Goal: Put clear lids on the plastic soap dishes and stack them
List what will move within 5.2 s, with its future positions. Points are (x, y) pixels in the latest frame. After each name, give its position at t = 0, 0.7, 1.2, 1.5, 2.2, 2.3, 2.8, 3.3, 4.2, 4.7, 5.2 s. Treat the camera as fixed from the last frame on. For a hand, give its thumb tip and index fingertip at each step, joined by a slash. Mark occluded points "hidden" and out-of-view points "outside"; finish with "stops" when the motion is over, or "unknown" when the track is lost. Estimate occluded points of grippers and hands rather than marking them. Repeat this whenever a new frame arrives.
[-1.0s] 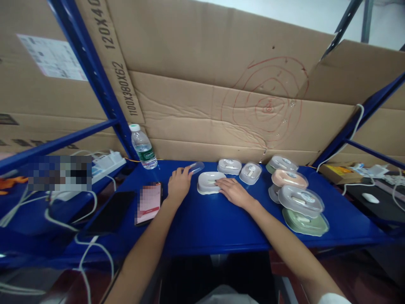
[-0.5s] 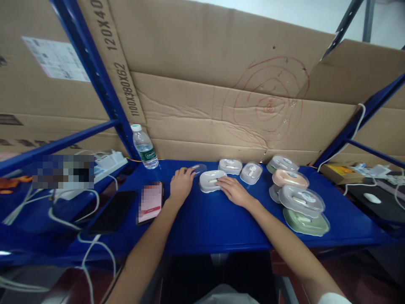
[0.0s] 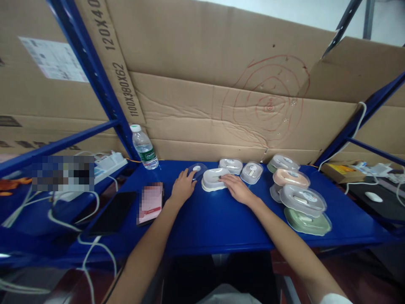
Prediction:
clear plastic lid: (196, 171) (208, 168) (215, 173) (214, 174) (213, 175) (214, 175) (213, 176) (212, 180) stops
left hand: (195, 180)/(195, 171) (205, 176)/(207, 166) (207, 178)/(210, 168) (208, 179)/(211, 170) (206, 179)/(210, 171) (206, 179)/(210, 171) (207, 179)/(211, 172) (206, 186)/(209, 178) stops
right hand: (226, 184)/(217, 180) (218, 190)/(210, 186) (222, 185)/(220, 178) (222, 185)/(217, 180) (218, 187)/(212, 181) (218, 187)/(213, 180) (217, 189)/(212, 181) (221, 187)/(219, 175) (221, 187)/(218, 176) (221, 188)/(219, 173) (220, 188)/(217, 177)

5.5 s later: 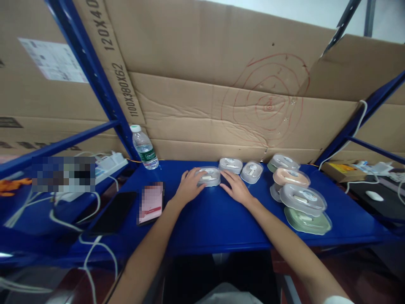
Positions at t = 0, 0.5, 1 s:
clear plastic lid: (208, 176) (200, 172) (188, 165)
white soap dish base: (208, 179) (200, 176) (200, 176)
white soap dish with clear lid: (231, 165) (228, 169) (224, 175)
right hand: (222, 184)/(219, 171) (227, 180)/(227, 169) (226, 179)/(226, 172)

